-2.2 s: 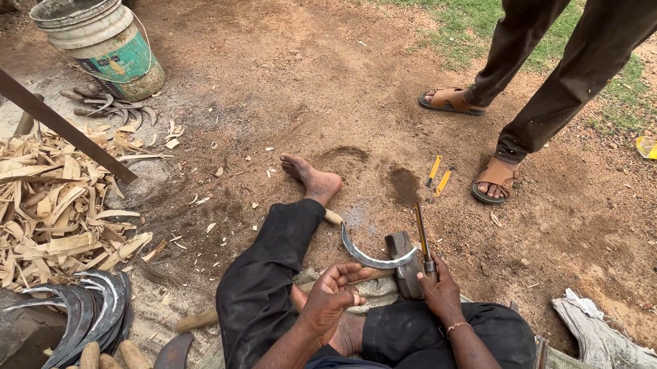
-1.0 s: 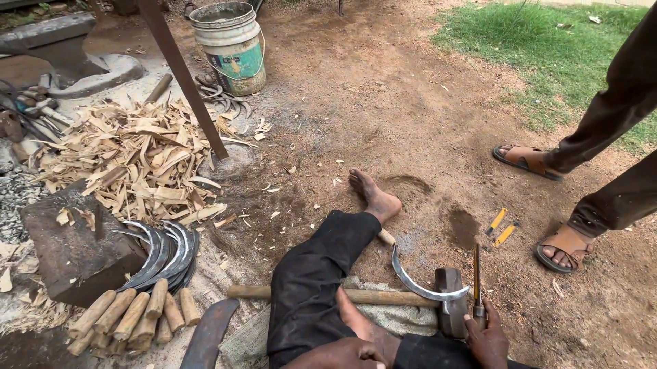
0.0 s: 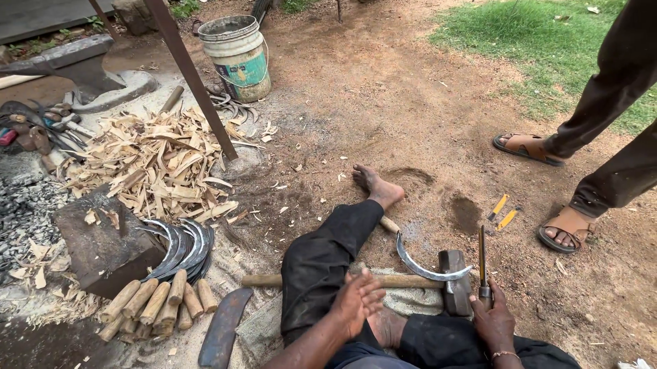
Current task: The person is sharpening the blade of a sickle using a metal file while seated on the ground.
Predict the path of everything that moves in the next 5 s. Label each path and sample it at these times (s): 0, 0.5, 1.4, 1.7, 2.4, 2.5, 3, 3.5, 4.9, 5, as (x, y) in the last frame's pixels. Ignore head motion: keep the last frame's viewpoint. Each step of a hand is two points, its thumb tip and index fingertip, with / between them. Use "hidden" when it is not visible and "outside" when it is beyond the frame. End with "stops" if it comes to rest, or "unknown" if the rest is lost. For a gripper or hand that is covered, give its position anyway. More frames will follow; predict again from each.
metal file with wooden handle: (483, 266) (482, 267) (490, 263) (489, 267) (504, 268) (508, 268) (506, 272) (501, 269) (502, 275) (505, 273)
sickle with wooden handle: (414, 265) (414, 265) (414, 265) (414, 265) (414, 265) (414, 265) (414, 265) (414, 265) (440, 280) (445, 275)
left hand: (364, 271)/(372, 277) (372, 267)/(360, 255) (377, 218)/(349, 217) (378, 218)/(350, 222) (369, 223)/(344, 227) (366, 224)/(342, 224) (365, 223)/(343, 229) (377, 228)/(370, 212) (422, 279)/(427, 271) (429, 277)/(435, 268)
right hand: (471, 296)/(492, 279) (471, 298)/(492, 280) (478, 293)/(493, 279) (478, 292)/(491, 283) (490, 294)/(510, 285) (492, 295)/(512, 286) (490, 298)/(509, 288) (485, 297)/(505, 284) (487, 301)/(506, 291) (489, 298)/(509, 288)

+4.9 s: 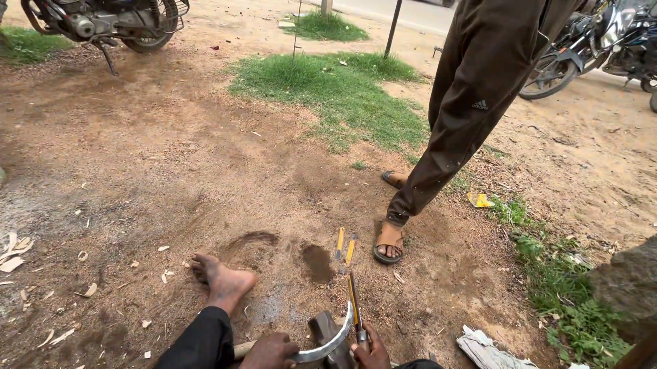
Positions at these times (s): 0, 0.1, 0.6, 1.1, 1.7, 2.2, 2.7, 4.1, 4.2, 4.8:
metal file with wooden handle: (356, 310) (358, 307) (374, 313) (373, 312) (371, 312) (373, 310) stops
left hand: (291, 366)/(293, 353) (298, 361)/(301, 346) (286, 364)/(288, 351) outside/(292, 358) (214, 336)/(201, 334) (212, 335)/(204, 333) (209, 333)/(203, 330) (206, 330)/(200, 329) (206, 330)/(200, 329) (199, 316)/(155, 304)
right hand: (354, 345)/(363, 323) (355, 342)/(365, 320) (366, 336)/(376, 320) (367, 342)/(379, 325) (367, 346)/(377, 325) (368, 341)/(378, 321) (364, 343)/(373, 323) (363, 343)/(375, 319) stops

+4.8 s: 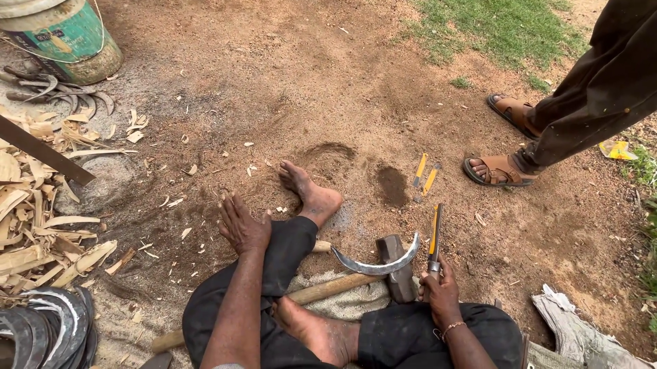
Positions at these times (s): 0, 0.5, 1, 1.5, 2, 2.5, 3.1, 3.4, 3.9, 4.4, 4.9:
metal file with wooden handle: (435, 243) (440, 259) (397, 279) (365, 279) (367, 259) (383, 284) (381, 272) (367, 272) (351, 253) (368, 276) (356, 257)
sickle with wooden handle: (358, 268) (358, 268) (368, 278) (370, 281) (372, 284) (348, 278) (375, 275) (377, 275) (383, 279) (380, 276) (380, 273)
left hand: (269, 212)/(232, 194) (247, 199)/(266, 183) (351, 264)/(342, 261) (353, 270)/(340, 262) (354, 269)/(345, 256) unknown
right hand: (422, 273)/(439, 253) (431, 295)/(444, 271) (414, 320)/(414, 286) (382, 312)/(380, 286) (380, 288)/(380, 267) (401, 321)/(402, 295) (394, 312)/(396, 283) (382, 303)/(381, 277) (369, 287)/(366, 265) (383, 309)/(383, 284) (373, 296)/(370, 271)

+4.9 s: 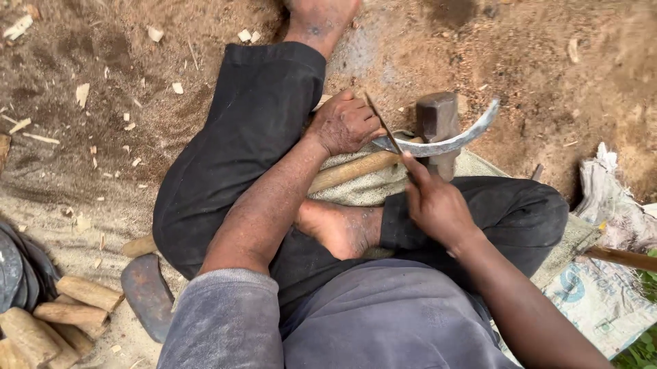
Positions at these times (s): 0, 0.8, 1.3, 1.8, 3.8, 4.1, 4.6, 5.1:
metal file with wooden handle: (389, 135) (386, 131) (378, 118) (398, 154) (392, 110) (501, 110) outside (454, 173)
sickle with wooden handle: (413, 149) (409, 150) (411, 149) (407, 152) outside stops
left hand: (382, 134)/(370, 127) (383, 135)/(368, 129) (383, 134)/(369, 131) (382, 135)/(368, 130) (340, 153)/(317, 127) (375, 169)/(370, 153) (374, 189)/(367, 171) (375, 195)/(370, 176)
right hand: (411, 192)/(411, 158) (410, 185)/(407, 152) (403, 175)/(402, 144) (412, 199)/(413, 165) (392, 148)/(398, 127) (489, 156)/(474, 139) (653, 216)/(598, 155) (453, 210)/(443, 180)

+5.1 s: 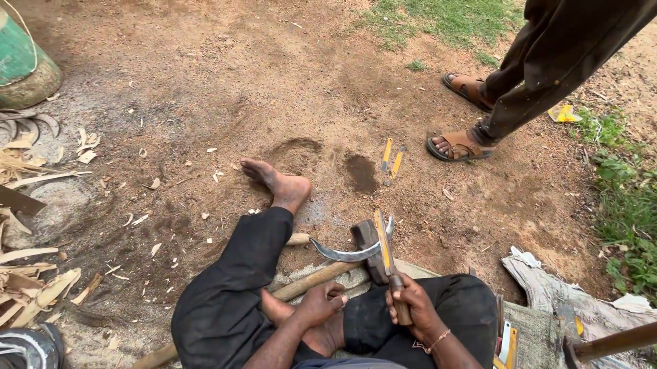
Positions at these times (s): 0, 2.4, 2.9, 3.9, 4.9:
metal file with wooden handle: (389, 264) (374, 270) (377, 259) (388, 231) (364, 273)
left hand: (344, 299)/(341, 288) (300, 279)/(286, 258) (230, 228)/(192, 214) (365, 254)/(353, 213) (340, 263)/(332, 262)
right hand: (395, 291)/(386, 273) (385, 301)/(384, 280) (392, 286)/(389, 266) (396, 281)/(399, 243) (387, 313)/(386, 279)

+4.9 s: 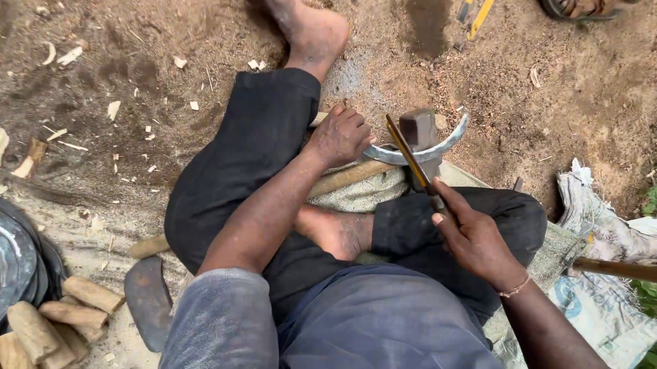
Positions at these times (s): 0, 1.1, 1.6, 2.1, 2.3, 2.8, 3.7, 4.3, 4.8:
metal file with wooden handle: (414, 164) (378, 141) (399, 162) (376, 132) (395, 161) (398, 163) outside (552, 153) (472, 188)
sickle with wooden handle: (392, 157) (401, 160) (404, 160) (402, 157) (401, 159) (403, 159) (375, 169) (362, 157) (365, 161)
left hand: (373, 139)/(362, 136) (377, 149)/(365, 144) (378, 147)/(366, 142) (377, 146)/(364, 142) (380, 146)/(366, 142) (378, 147)/(363, 143) (366, 152)/(350, 149) (356, 144)/(342, 142) (358, 148)/(345, 146)
right hand: (436, 219)/(440, 177) (400, 184)/(397, 151) (417, 201)/(413, 170) (402, 189)/(400, 158) (414, 208)/(413, 173) (412, 208)/(409, 175) outside (491, 158)/(505, 135) (438, 216)/(452, 184)

